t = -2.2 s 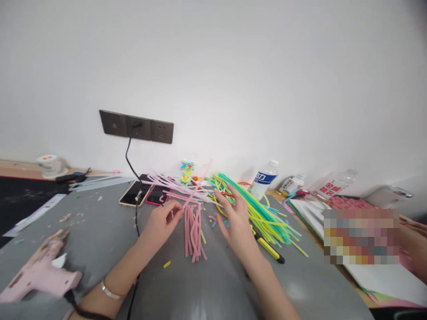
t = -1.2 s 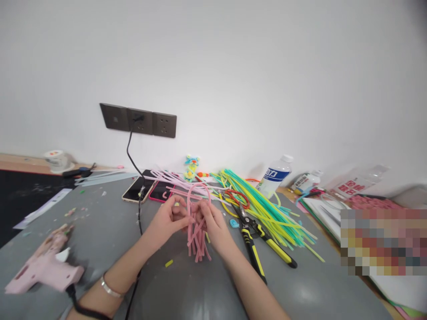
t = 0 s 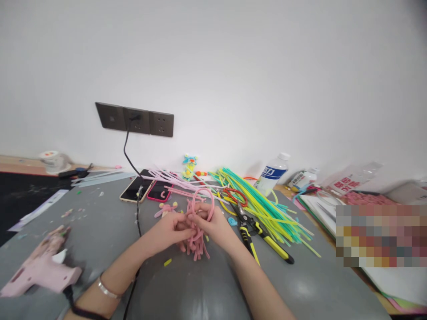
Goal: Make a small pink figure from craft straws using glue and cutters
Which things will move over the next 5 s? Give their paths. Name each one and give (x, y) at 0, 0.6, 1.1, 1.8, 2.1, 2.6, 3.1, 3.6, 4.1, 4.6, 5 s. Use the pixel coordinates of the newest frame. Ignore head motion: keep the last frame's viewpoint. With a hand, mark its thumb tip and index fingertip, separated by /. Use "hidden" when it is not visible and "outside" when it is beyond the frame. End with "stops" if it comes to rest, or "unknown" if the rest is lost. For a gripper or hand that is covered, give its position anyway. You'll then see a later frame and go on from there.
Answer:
long pink pipe cleaner: (202, 199) (209, 200) (218, 199) (218, 200) (221, 203) (220, 203) (220, 202) (219, 202) (215, 200) (213, 198) (219, 201)
left hand: (200, 231)/(199, 236) (201, 233)/(196, 237) (199, 230)/(197, 222) (195, 222)/(193, 216) (194, 221)/(190, 217) (192, 215)/(191, 220) (196, 220)/(193, 227) (197, 220)/(193, 223) (197, 221)/(189, 229) (194, 221)/(193, 223) (192, 219)/(193, 219)
right hand: (188, 216)/(188, 217) (192, 211)/(196, 219) (201, 199)/(208, 211) (195, 205)/(202, 210) (196, 205)/(206, 211) (196, 206)/(206, 211) (195, 207)/(206, 211) (194, 208)/(205, 212) (193, 219)/(195, 219) (194, 214)/(197, 218) (195, 209)/(200, 216)

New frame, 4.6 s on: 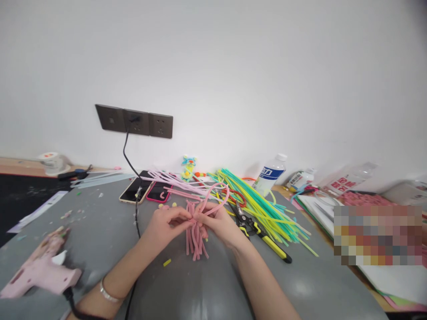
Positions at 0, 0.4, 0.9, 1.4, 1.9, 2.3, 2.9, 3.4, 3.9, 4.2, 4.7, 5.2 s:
long pink pipe cleaner: (212, 198) (218, 202) (218, 204) (217, 206) (216, 203) (206, 205) (212, 217) (190, 196) stops
yellow and black cutters: (249, 227) (249, 227) (249, 227) (249, 227) (249, 227) (249, 227) (249, 227) (249, 230) (267, 229) (235, 241) (232, 236) (231, 231)
left hand: (193, 222)/(192, 223) (191, 220)/(192, 219) (190, 218)/(191, 220) (184, 216)/(188, 218) (186, 212)/(185, 216) (183, 210)/(183, 214) (185, 212)/(185, 216) (170, 199)/(171, 201) (167, 198)/(170, 198) (168, 201)/(171, 202) stops
right hand: (193, 215)/(196, 218) (194, 210)/(199, 216) (193, 213)/(199, 217) (191, 213)/(198, 217) (199, 202)/(198, 207) (219, 196)/(222, 207) (237, 216)/(233, 218) (252, 252)/(263, 232) (265, 252)/(252, 236) (252, 272)/(221, 267) (250, 265)/(223, 260) (246, 257)/(222, 253)

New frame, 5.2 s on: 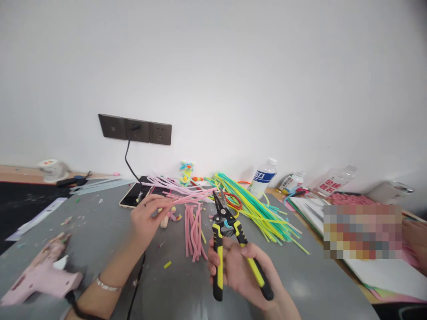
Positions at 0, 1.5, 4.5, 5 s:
long pink pipe cleaner: (191, 197) (188, 195) (198, 206) (201, 204)
yellow and black cutters: (228, 228) (250, 224) (239, 221) (239, 221)
left hand: (170, 203)/(172, 206) (170, 202)/(171, 205) (182, 213)/(181, 217) (185, 215)/(184, 220)
right hand: (242, 252)/(220, 249) (246, 231)/(237, 228) (190, 255)/(189, 260) (190, 207)/(191, 221)

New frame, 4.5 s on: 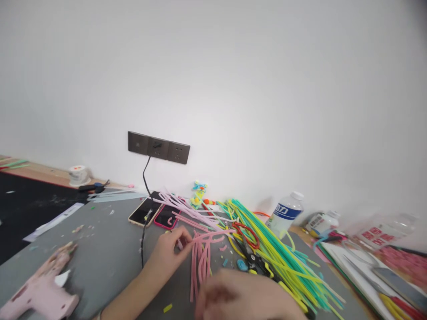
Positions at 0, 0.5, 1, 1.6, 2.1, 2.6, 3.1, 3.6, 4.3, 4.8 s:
left hand: (192, 241)/(190, 246) (195, 244)/(193, 250) (196, 256)/(197, 254) (196, 239)/(195, 238) (194, 233)/(193, 236) (199, 243)/(194, 244) (203, 253)/(197, 254) (203, 252)/(197, 254) (179, 221)/(178, 223) (178, 242)/(168, 241)
right hand: (197, 302)/(194, 307) (201, 237)/(201, 253) (207, 237)/(207, 245) (199, 231)/(199, 240) (200, 238)/(199, 247) (201, 241)/(201, 246) (198, 251)/(200, 251) (200, 248)/(199, 248) (206, 233)/(205, 234) (202, 236)/(199, 238)

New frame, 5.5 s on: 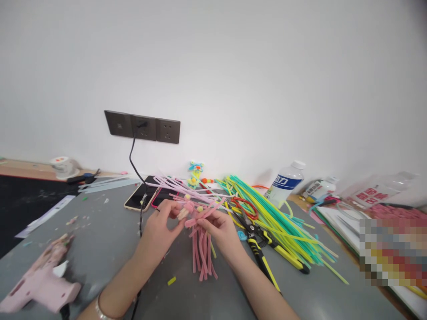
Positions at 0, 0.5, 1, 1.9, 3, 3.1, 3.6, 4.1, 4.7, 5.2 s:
long pink pipe cleaner: (201, 217) (197, 223) (203, 214) (204, 217) (197, 227) (200, 226) (203, 216) stops
small pink pipe-cleaner figure: (189, 208) (193, 208) (182, 215) stops
left hand: (181, 217)/(181, 212) (185, 217)/(183, 215) (179, 216)/(179, 218) (185, 208)/(178, 215) (201, 234)/(187, 237) (202, 235)/(187, 238) (197, 223)/(193, 227) (198, 229)/(195, 229) (196, 225)/(193, 229) (192, 228)/(189, 232)
right hand: (197, 218)/(197, 221) (191, 228)/(189, 229) (199, 217)/(197, 218) (195, 223)/(195, 227) (195, 237)/(196, 232) (194, 238)/(194, 234) (198, 220)/(198, 221) (197, 222)/(202, 221) (196, 225)/(199, 221) (195, 225)/(198, 220)

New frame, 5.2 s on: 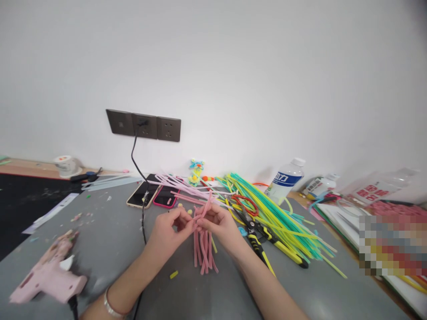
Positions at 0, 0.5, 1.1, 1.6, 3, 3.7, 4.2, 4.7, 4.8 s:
small pink pipe-cleaner figure: (182, 210) (182, 210) (182, 210) (182, 210) (186, 208) (193, 204) (198, 207) stops
left hand: (193, 224)/(190, 228) (193, 222)/(191, 228) (197, 222)/(197, 220) (195, 223)/(198, 222) (179, 213)/(178, 217) (185, 213)/(183, 215) (186, 215)/(188, 217) stops
right hand: (196, 221)/(199, 216) (196, 221)/(200, 217) (200, 216)/(202, 218) (202, 215)/(202, 221) (197, 214)/(198, 221) (202, 214)/(202, 222) stops

